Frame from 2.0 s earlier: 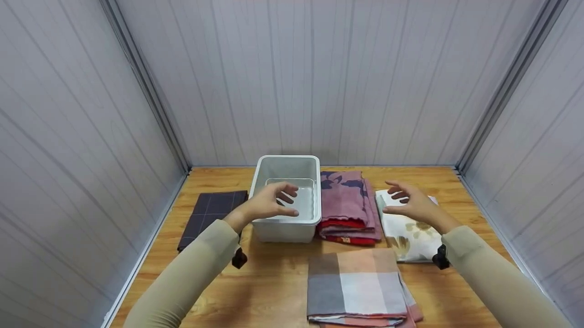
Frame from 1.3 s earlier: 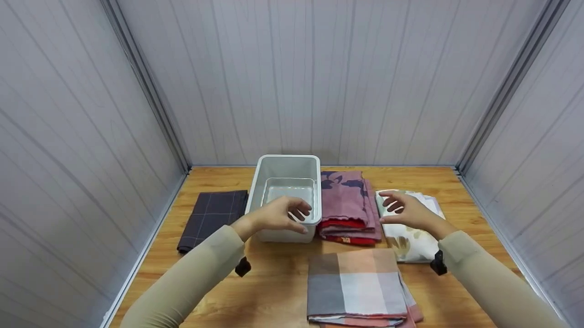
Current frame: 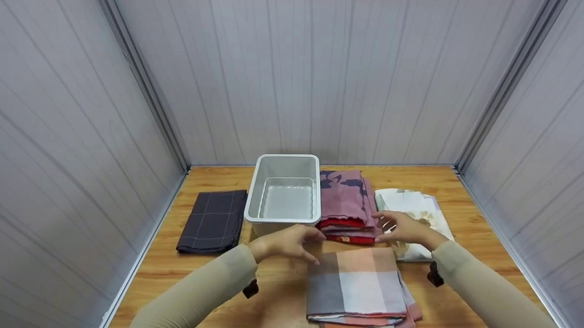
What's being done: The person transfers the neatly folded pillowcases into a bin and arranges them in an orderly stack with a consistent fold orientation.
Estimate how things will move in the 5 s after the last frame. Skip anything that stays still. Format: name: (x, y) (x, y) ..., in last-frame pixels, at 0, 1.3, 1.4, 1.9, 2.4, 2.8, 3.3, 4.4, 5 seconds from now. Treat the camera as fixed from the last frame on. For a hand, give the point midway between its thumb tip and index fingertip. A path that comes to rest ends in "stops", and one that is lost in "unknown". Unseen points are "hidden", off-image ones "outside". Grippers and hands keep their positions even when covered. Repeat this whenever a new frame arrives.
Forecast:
peach, gray and white checked pillowcase: (357, 285) (357, 285) (357, 285) (357, 285) (357, 286) (357, 286) (357, 281) (355, 264) (350, 257)
left hand: (319, 251) (320, 258) (321, 258) (324, 260) (326, 260) (327, 262) (325, 259) (337, 242) (343, 234)
right hand: (370, 226) (368, 247) (368, 248) (366, 254) (370, 260) (376, 261) (376, 255) (367, 230) (359, 225)

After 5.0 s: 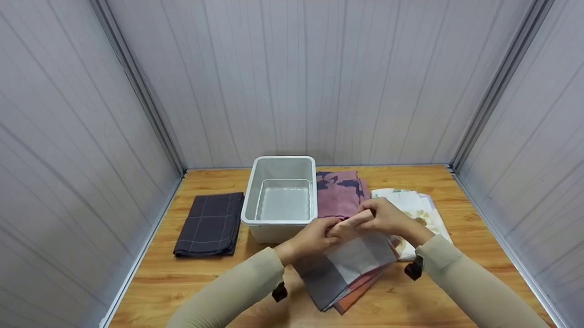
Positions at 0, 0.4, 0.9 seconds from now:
peach, gray and white checked pillowcase: (347, 257) (342, 255) (336, 239)
left hand: (340, 234) (339, 230) (334, 217)
right hand: (355, 225) (351, 220) (358, 208)

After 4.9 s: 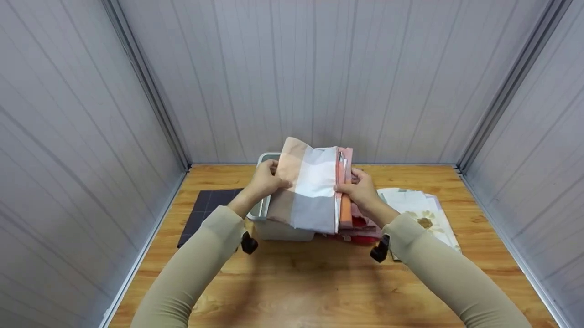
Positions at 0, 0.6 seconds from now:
peach, gray and white checked pillowcase: (310, 187) (302, 172)
left hand: (284, 175) (275, 162)
right hand: (336, 176) (326, 161)

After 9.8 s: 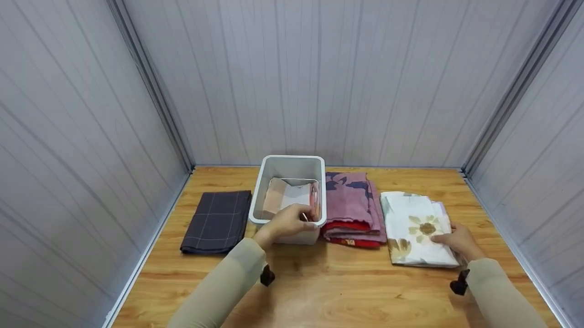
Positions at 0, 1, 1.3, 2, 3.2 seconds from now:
white floral pillowcase: (419, 228) (417, 224) (416, 220) (418, 212) (400, 194)
right hand: (438, 228) (434, 217) (428, 209) (423, 196) (404, 179)

